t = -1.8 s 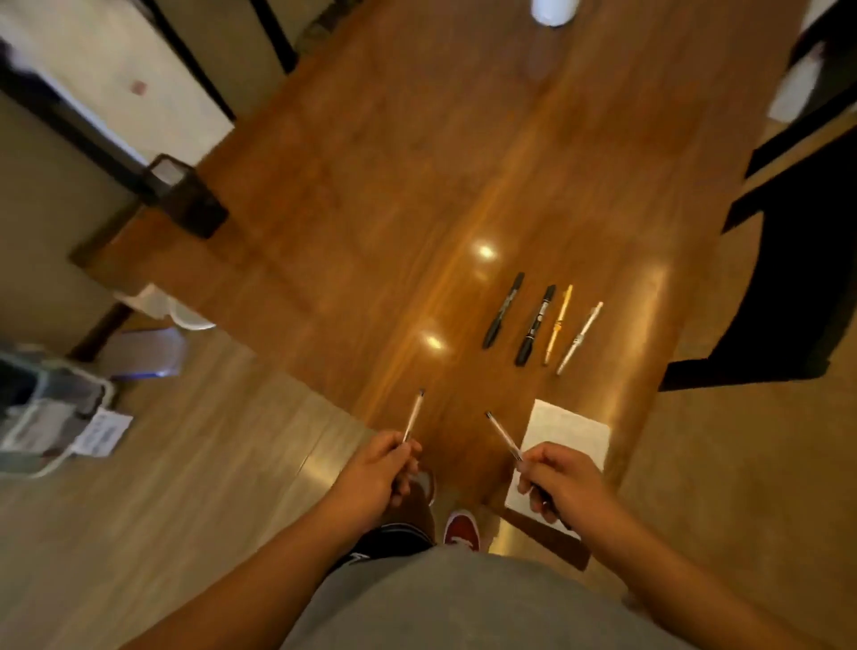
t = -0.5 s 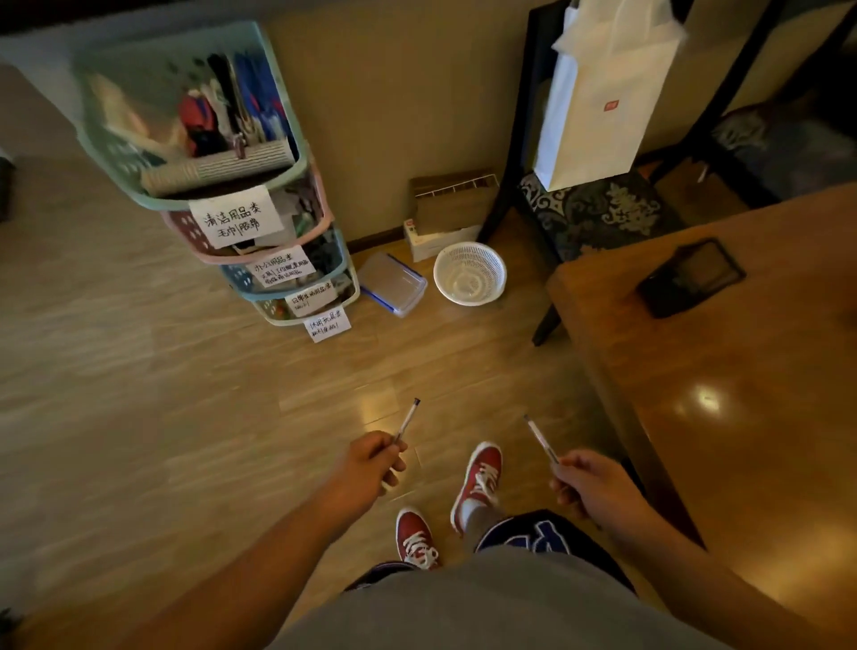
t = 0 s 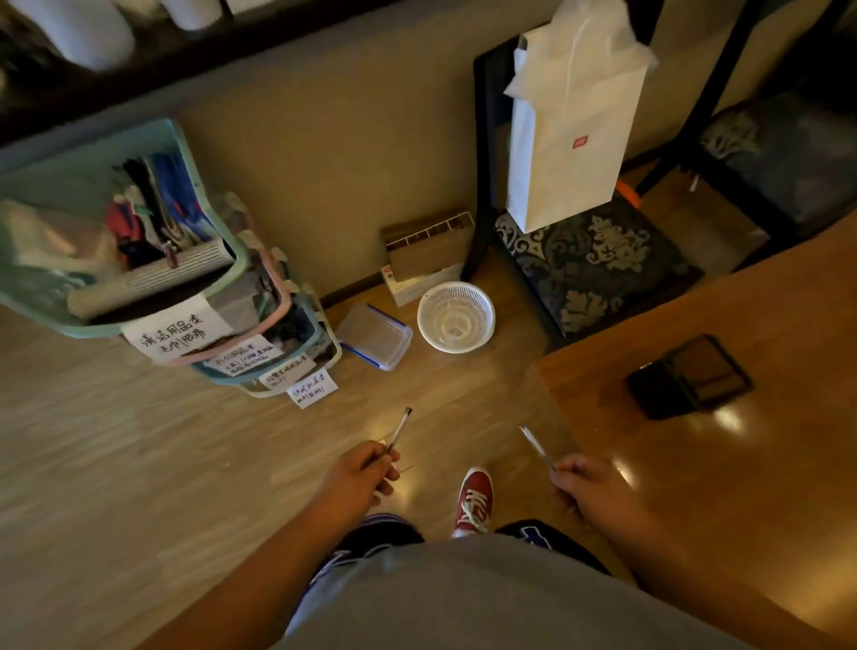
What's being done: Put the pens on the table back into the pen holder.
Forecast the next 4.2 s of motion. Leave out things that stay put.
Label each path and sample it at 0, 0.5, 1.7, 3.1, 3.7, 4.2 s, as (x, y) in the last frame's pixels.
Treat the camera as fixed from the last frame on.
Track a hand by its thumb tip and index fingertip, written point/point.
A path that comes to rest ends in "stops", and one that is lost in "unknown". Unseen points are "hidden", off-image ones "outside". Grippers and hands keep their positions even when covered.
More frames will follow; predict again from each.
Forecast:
clear pen with black tip: (396, 433) (450, 303) (778, 350) (753, 379) (744, 378) (744, 378)
clear pen with black grip: (541, 452) (546, 331) (806, 392) (755, 387) (744, 383) (744, 383)
left hand: (384, 458)/(398, 462) (434, 318)/(444, 324) (775, 361)/(768, 360) (745, 380)/(763, 376) (523, 320)/(515, 319) (468, 403)/(461, 398)
right hand: (552, 476)/(551, 488) (551, 344)/(543, 348) (800, 380)/(795, 384) (749, 386)/(745, 395) (612, 487)/(595, 486) (405, 598)/(388, 591)

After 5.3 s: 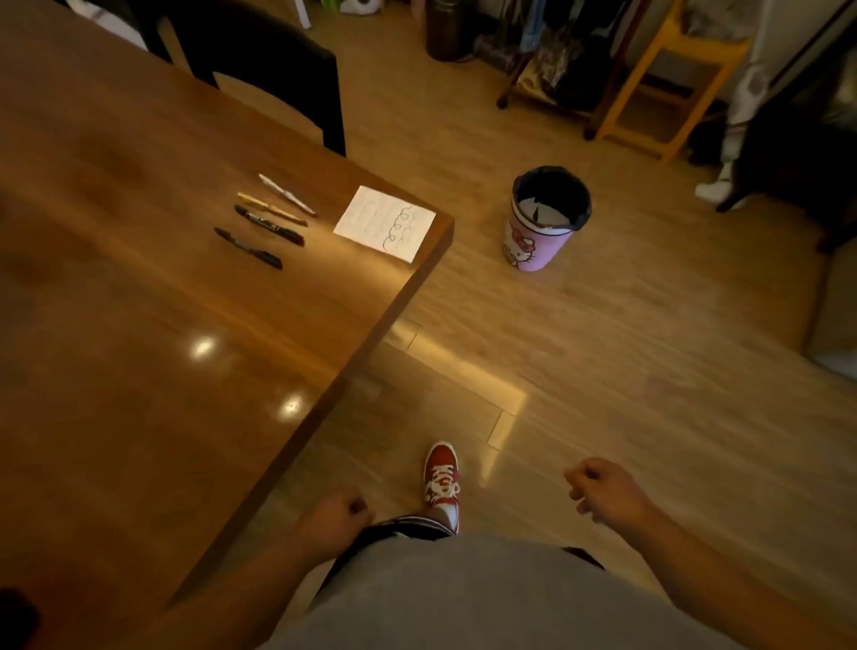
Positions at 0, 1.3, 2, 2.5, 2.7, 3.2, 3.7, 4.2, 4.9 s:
yellow pen: (272, 209) (272, 209) (270, 201) (273, 187) (301, 233) (434, 365) outside outside outside
white pen: (287, 194) (287, 194) (293, 196) (312, 161) (361, 179) (456, 263) (422, 536) outside outside
left hand: (370, 513)/(363, 523) (302, 182)/(301, 186) (266, 193)/(265, 201) (264, 177)/(273, 180) (292, 228)/(303, 222) (427, 365)/(432, 351) outside/(533, 645) outside outside
right hand: (569, 472)/(573, 491) (331, 175)/(337, 180) (278, 187)/(286, 186) (296, 153)/(299, 157) (348, 175)/(350, 182) (459, 259)/(467, 265) (430, 529)/(443, 527) outside outside

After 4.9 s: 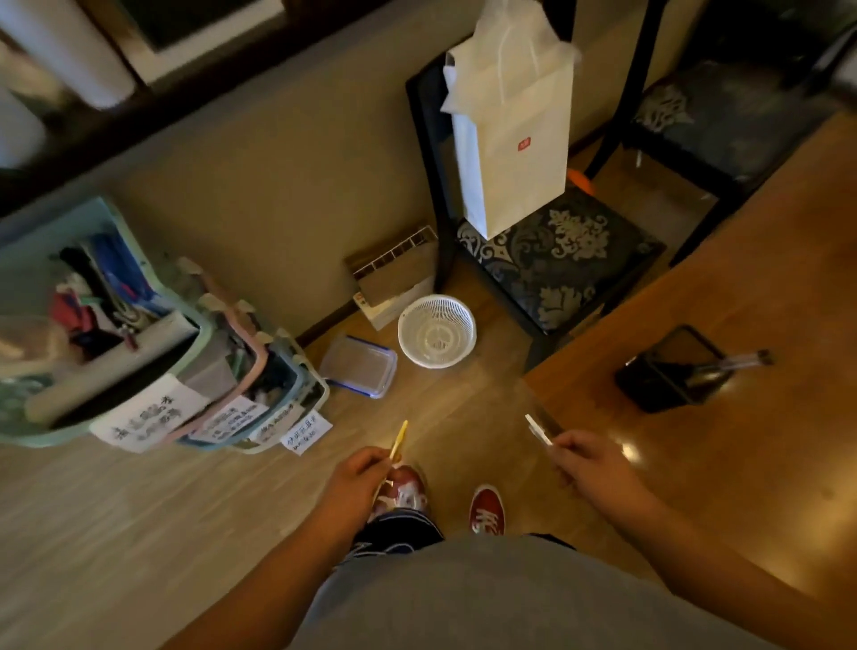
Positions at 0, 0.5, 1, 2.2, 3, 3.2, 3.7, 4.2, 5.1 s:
yellow pen: (391, 458) (474, 309) (658, 286) (661, 352) stops
white pen: (546, 440) (558, 302) (748, 325) (672, 367) (663, 365) stops
left hand: (386, 460)/(400, 461) (475, 300)/(482, 300) (665, 285)/(689, 266) (659, 355)/(680, 351) (588, 343)/(597, 341) (521, 354)/(521, 354) (454, 401)/(446, 396) (478, 586)/(471, 586) outside
right hand: (549, 449)/(545, 458) (557, 317)/(548, 316) (739, 328)/(741, 325) (664, 371)/(664, 370) (684, 412)/(693, 409) (632, 472)/(628, 468) (513, 597)/(499, 603) outside outside

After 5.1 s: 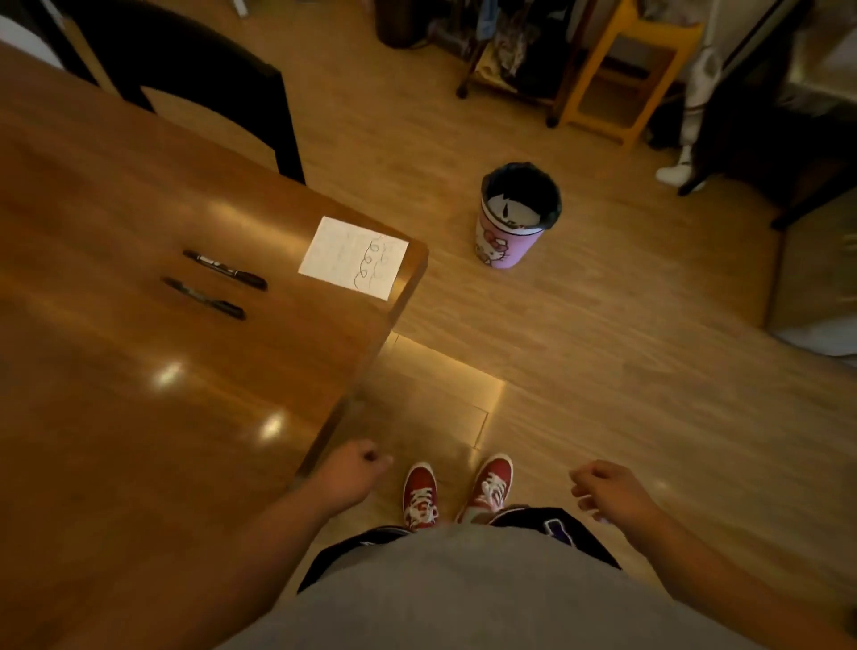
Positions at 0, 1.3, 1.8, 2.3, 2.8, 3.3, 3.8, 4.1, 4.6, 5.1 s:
slim black marker: (205, 298) (203, 295) (204, 294) (274, 308) (385, 429) outside outside outside outside outside
black marker with white label: (225, 269) (225, 267) (233, 258) (317, 227) (380, 317) outside outside outside outside outside
left hand: (391, 455)/(382, 464) (192, 282)/(189, 295) (196, 280)/(197, 293) (274, 307)/(273, 299) (398, 428)/(394, 415) outside outside outside outside outside
right hand: (574, 474)/(576, 488) (209, 256)/(228, 253) (213, 256)/(221, 249) (310, 219)/(314, 228) (389, 310)/(396, 313) outside outside outside outside outside

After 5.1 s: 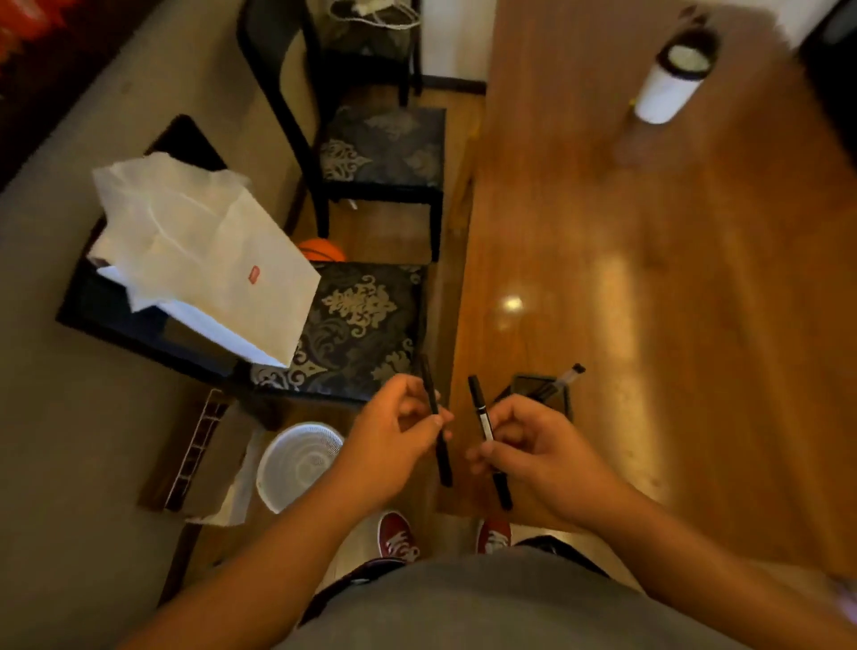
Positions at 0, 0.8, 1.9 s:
slim black marker: (435, 420) (569, 386) (557, 428)
black marker with white label: (489, 441) (621, 397) (571, 424)
left hand: (440, 414)/(440, 397) (572, 398)/(574, 388) (563, 443)/(562, 429)
right hand: (479, 447)/(480, 436) (615, 402)/(618, 390) (578, 434)/(560, 427)

